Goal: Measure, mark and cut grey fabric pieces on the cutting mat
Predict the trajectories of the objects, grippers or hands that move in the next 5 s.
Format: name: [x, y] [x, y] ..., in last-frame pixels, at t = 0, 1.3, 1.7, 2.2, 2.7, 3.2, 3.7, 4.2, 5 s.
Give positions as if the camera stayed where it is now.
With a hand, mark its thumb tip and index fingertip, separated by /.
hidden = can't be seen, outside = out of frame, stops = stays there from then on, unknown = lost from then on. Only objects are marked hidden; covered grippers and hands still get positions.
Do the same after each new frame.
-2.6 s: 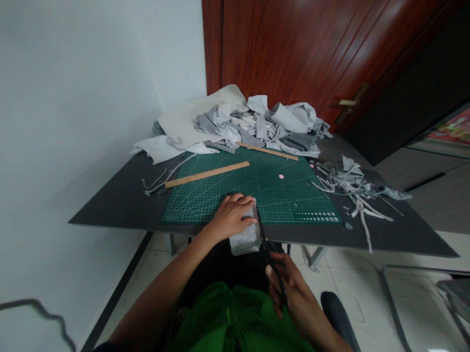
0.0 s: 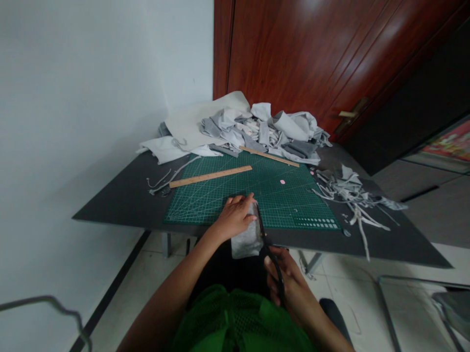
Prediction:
black scissors: [269, 250] [268, 246] [268, 247] [268, 247] [279, 243] [304, 242] [312, 240] [319, 207] [299, 169]
folded grey fabric piece: [247, 236] [246, 235] [246, 235] [247, 235] [247, 235] [248, 235] [248, 236] [249, 235] [247, 223]
left hand: [252, 216]/[257, 195] [253, 217]/[255, 194] [253, 217]/[254, 195] [253, 217]/[255, 196] [254, 217]/[256, 213] [255, 219]/[257, 215] [258, 220]/[258, 215] [251, 211]/[252, 206] [250, 197]/[252, 190]
right hand: [265, 257]/[265, 253] [264, 251]/[265, 248] [264, 249]/[265, 247] [263, 251]/[267, 246] [279, 249]/[280, 247] [309, 252]/[306, 248] [318, 247]/[316, 246] [316, 213]/[319, 208] [299, 177]/[298, 174]

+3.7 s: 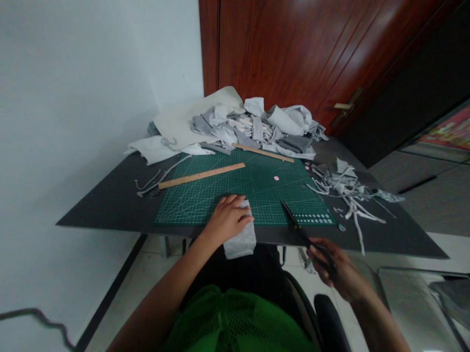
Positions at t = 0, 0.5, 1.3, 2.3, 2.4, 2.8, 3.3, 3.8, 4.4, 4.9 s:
black scissors: [305, 238] [313, 203] [295, 164] [294, 168] [291, 164] [296, 169] stops
folded grey fabric piece: [241, 236] [242, 235] [241, 222] [247, 198] [248, 196] [244, 189] [239, 180] [240, 181] [240, 182] [239, 176]
left hand: [251, 219]/[251, 213] [244, 210]/[245, 205] [243, 195]/[246, 188] [246, 176]/[242, 166] [244, 174]/[239, 164] [237, 169]/[229, 161] [258, 194]/[266, 190] [255, 195]/[269, 197] [271, 206]/[269, 200] [269, 181]/[263, 191]
right hand: [311, 245]/[310, 243] [309, 209]/[313, 204] [294, 173]/[293, 170] [298, 177]/[294, 173] [292, 171]/[287, 168] [259, 195]/[260, 188] [266, 199]/[265, 191] [274, 195]/[269, 194] [270, 193]/[267, 194] [263, 189]/[264, 188]

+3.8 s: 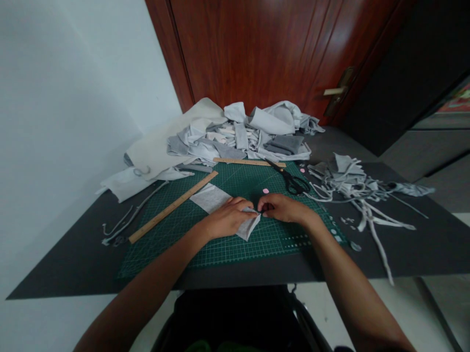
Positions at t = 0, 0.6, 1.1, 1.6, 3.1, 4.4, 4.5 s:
folded grey fabric piece: [222, 205] [222, 206] [218, 201] [216, 200] [225, 207] [237, 219] [239, 216]
left hand: [242, 219]/[259, 219] [263, 230]/[260, 223] [253, 203]/[250, 214] [250, 198]/[241, 213] [250, 233]/[266, 225] [240, 212]/[240, 197] [234, 207]/[235, 193]
right hand: [266, 215]/[259, 214] [261, 213]/[256, 216] [249, 212]/[250, 210] [248, 202]/[249, 205] [271, 217]/[265, 221] [246, 205]/[243, 209] [249, 204]/[245, 207]

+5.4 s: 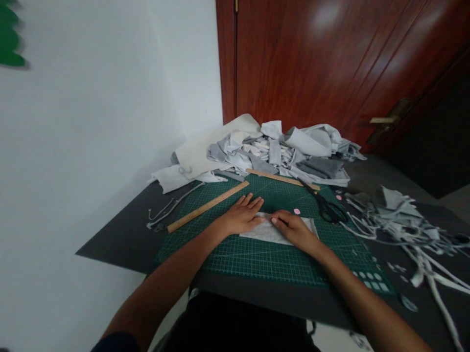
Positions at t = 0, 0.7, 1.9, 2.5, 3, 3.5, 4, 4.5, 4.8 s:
folded grey fabric piece: [272, 229] [275, 228] [276, 198] [257, 227] [263, 236] [260, 230] [262, 231] [268, 254] [267, 255]
left hand: [265, 220]/[265, 203] [251, 218]/[255, 211] [246, 187]/[243, 187] [234, 200]/[239, 204] [241, 202]/[247, 206] [242, 199]/[249, 202] [246, 201]/[253, 204] [253, 207]/[259, 211] [250, 199]/[252, 203]
right hand: [271, 219]/[270, 226] [276, 222]/[280, 229] [302, 203]/[307, 205] [260, 276]/[253, 270] [271, 232]/[269, 233] [259, 273]/[254, 270] [262, 257]/[252, 257] [268, 231]/[258, 225] [264, 237]/[258, 225]

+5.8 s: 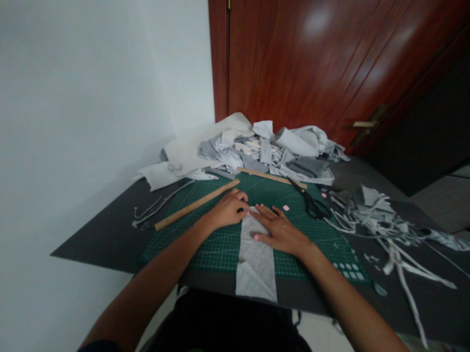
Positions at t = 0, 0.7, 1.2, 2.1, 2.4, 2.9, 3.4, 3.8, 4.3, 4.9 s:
folded grey fabric piece: [256, 251] [258, 257] [258, 256] [269, 215] [282, 216] [286, 216] [286, 217] [284, 217] [276, 216] [255, 215]
left hand: [247, 212]/[250, 213] [248, 215]/[252, 212] [246, 216]/[254, 214] [243, 216]/[252, 212] [245, 220]/[252, 206] [248, 221]/[256, 212] [249, 217]/[251, 219] [244, 213]/[250, 217] [249, 213]/[252, 219] [246, 204]/[243, 202]
right hand: [253, 239]/[250, 213] [249, 241]/[251, 213] [250, 242]/[252, 211] [271, 215]/[279, 223] [257, 228]/[252, 218] [255, 239]/[253, 226] [254, 245]/[250, 225] [252, 254]/[247, 225] [249, 246]/[242, 219] [264, 214]/[258, 217]

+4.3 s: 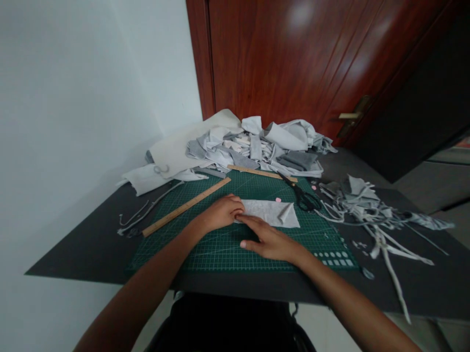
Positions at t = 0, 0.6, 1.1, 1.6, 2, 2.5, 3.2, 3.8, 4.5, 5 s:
folded grey fabric piece: [267, 212] [246, 213] [243, 209] [241, 209] [238, 208] [237, 208] [238, 208] [238, 211] stops
left hand: [240, 211]/[244, 217] [237, 202]/[233, 201] [259, 233]/[258, 208] [265, 216]/[259, 210] [266, 218]/[269, 206] [271, 224]/[273, 208] [262, 224]/[273, 225] [270, 231]/[278, 233] [266, 231]/[283, 227] [272, 241]/[286, 234]
right hand: [240, 245]/[233, 219] [255, 211]/[249, 215] [268, 209]/[267, 215] [269, 205]/[271, 210] [271, 205]/[272, 211] [272, 207]/[273, 208] [274, 208]/[274, 207] [274, 209]/[274, 208] [275, 212]/[273, 208] [270, 204]/[267, 204]

